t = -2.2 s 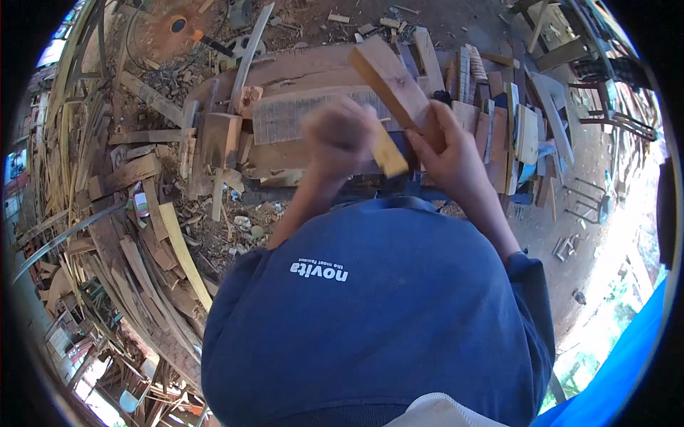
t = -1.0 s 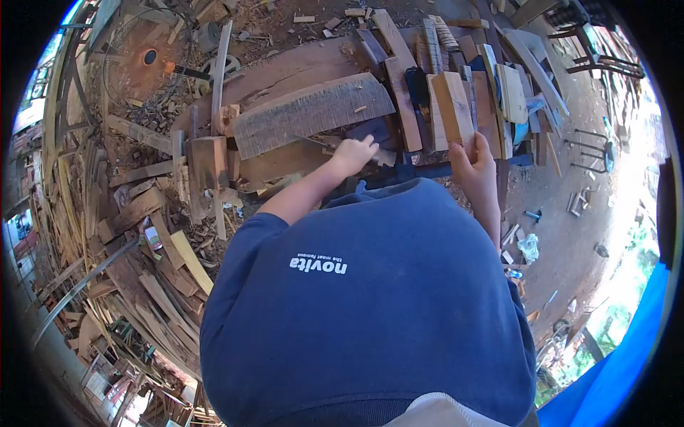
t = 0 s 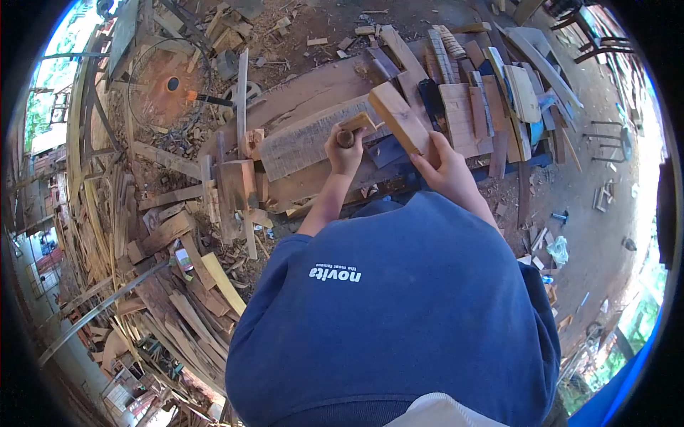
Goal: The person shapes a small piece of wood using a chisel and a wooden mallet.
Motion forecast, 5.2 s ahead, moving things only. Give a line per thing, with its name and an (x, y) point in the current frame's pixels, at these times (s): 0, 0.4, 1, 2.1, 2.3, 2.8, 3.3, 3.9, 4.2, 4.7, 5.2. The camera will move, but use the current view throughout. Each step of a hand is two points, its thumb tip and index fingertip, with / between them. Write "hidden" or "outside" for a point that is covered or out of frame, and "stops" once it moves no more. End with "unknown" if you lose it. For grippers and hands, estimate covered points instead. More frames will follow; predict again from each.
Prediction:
chisel with dark wooden handle: (345, 139) (343, 140) (329, 138) (318, 88) (318, 87) (326, 80) (339, 72) (353, 60) (369, 60) (371, 62) (378, 64)
rectangular wooden block mallet: (404, 124) (389, 128) (396, 128) (396, 131) (396, 130) (400, 127) (443, 9) outside outside hidden (386, 22)
left hand: (362, 127)/(350, 127) (359, 128)/(347, 126) (341, 127)/(333, 127) (328, 67)/(320, 72) (332, 66)/(324, 73) (349, 57)/(341, 69) (375, 66)/(366, 74) (389, 61)/(383, 61) (401, 66)/(393, 67) (399, 65)/(393, 68) (411, 54)/(408, 52)
right hand: (417, 155)/(429, 134) (403, 164)/(414, 139) (411, 164)/(422, 139) (413, 165)/(424, 140) (414, 165)/(423, 140) (417, 160)/(427, 136) (477, 50)/outside (431, 43)/outside (427, 38)/outside (499, 9)/outside (437, 81)/(449, 56)

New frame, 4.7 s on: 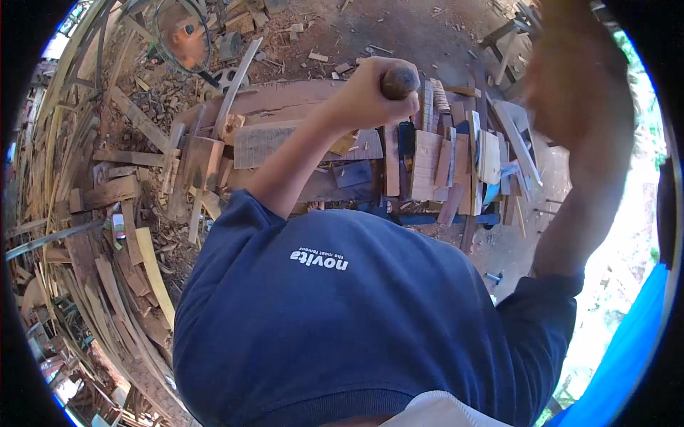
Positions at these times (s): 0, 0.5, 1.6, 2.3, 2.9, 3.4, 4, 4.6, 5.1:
chisel with dark wooden handle: (393, 86) (397, 90) (350, 79) (275, 150) (358, 155) (447, 218) (442, 210) (423, 254) (436, 274)
rectangular wooden block mallet: (561, 53) (415, 62) (502, 83) (403, 163) (401, 172) stops
small flat yellowish wood piece: (343, 144) (343, 144) (343, 144) (351, 148) (362, 190) (377, 164) (371, 165) (348, 188) (353, 205)
left hand: (413, 97)/(407, 97) (425, 92)/(422, 90) (369, 81)/(362, 75) (240, 135)/(241, 139) (366, 129)/(357, 136) (466, 235)/(471, 217) (392, 186)/(418, 152) (382, 225)/(392, 221) (396, 260)/(402, 256)
right hand: (506, 82)/(493, 64) (446, 113)/(457, 101) (496, 85)/(492, 69) (403, 186)/(413, 180) (400, 228)/(400, 224) (428, 160)/(413, 177) (429, 208)/(427, 193) (414, 250)/(410, 231) (439, 288)/(437, 281)

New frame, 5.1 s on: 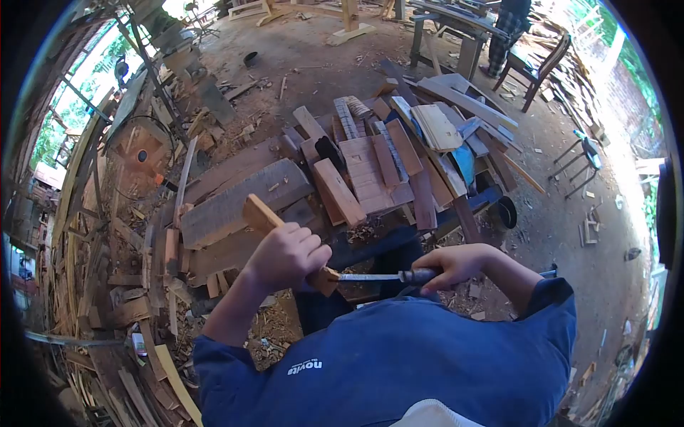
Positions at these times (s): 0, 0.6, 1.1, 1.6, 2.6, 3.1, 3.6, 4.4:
chisel with dark wooden handle: (410, 276) (375, 261) (408, 269) (401, 290) (370, 279) (356, 280) (302, 219) (199, 252)
small flat yellowish wood piece: (289, 243) (251, 240) (293, 263) (287, 278) (292, 254) (275, 247) (267, 222) (270, 229)
left hand: (319, 272)/(315, 259) (290, 255)/(278, 238) (314, 287)/(310, 266) (307, 298)/(299, 274) (307, 265)/(276, 252) (294, 248)/(268, 247) (277, 227)/(262, 225) (278, 234)/(262, 233)
right hand: (424, 295)/(423, 288) (382, 282)/(386, 270) (426, 289)/(420, 276) (411, 313)/(408, 303) (385, 305)/(376, 274) (384, 321)/(364, 281) (291, 195)/(300, 189) (177, 245)/(184, 246)

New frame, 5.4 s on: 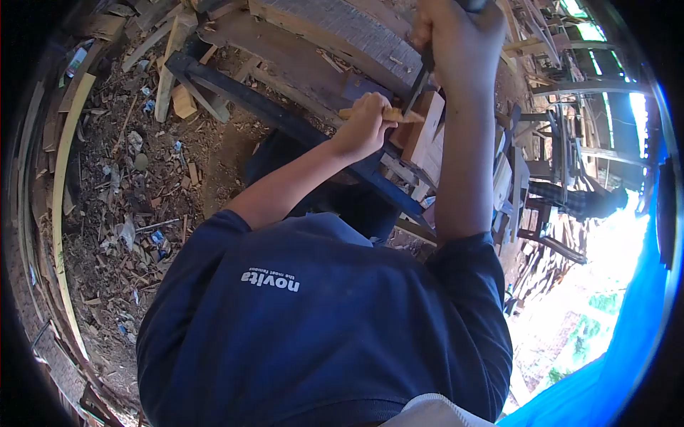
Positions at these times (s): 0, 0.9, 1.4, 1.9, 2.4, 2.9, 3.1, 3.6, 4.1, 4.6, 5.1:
chisel with dark wooden handle: (436, 51) (468, 63) (476, 69) (474, 63) (493, 80) (464, 88) (475, 130) (510, 241) (499, 215) (393, 112) (389, 110)
small flat yellowish wood piece: (385, 114) (390, 92) (389, 91) (383, 91) (385, 90) (374, 80) (361, 85) (376, 131) (406, 150) (352, 130) (352, 139)
left hand: (394, 122)/(387, 111) (386, 99)/(377, 84) (387, 100)/(378, 86) (379, 102)/(373, 90) (381, 102)/(374, 90) (379, 101)/(375, 87) (369, 99)/(364, 85) (392, 122)/(391, 110) (405, 176)/(405, 151) (348, 150)/(339, 122) (344, 157)/(340, 130)
right hand: outside/(431, 10) (501, 15)/(507, 19) (510, 32)/(515, 46) (513, 34)/(517, 36) (519, 60)/(526, 65) (495, 77)/(490, 84) (507, 137)/(497, 141) (550, 259)/(538, 261) (464, 175)/(466, 175) (411, 97)/(400, 96) (385, 115)/(370, 112)

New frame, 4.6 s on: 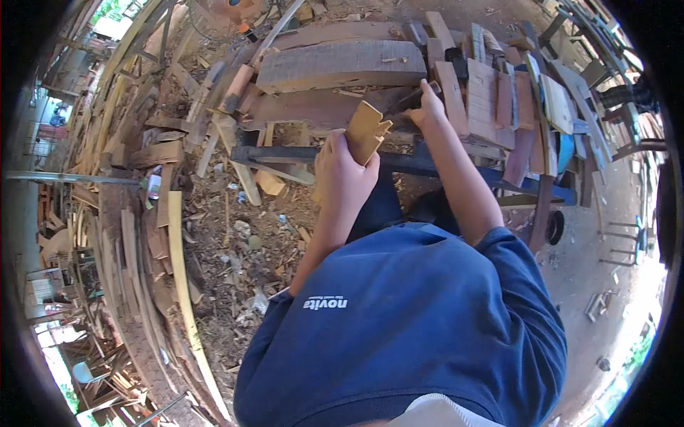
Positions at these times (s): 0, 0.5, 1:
small flat yellowish wood piece: (363, 135) (378, 142) (397, 155)
left hand: (372, 151)/(349, 135) (381, 159)/(363, 140) (395, 171)/(384, 152)
right hand: (421, 80)/(415, 85) (410, 108)/(400, 114) (408, 153)/(407, 170)

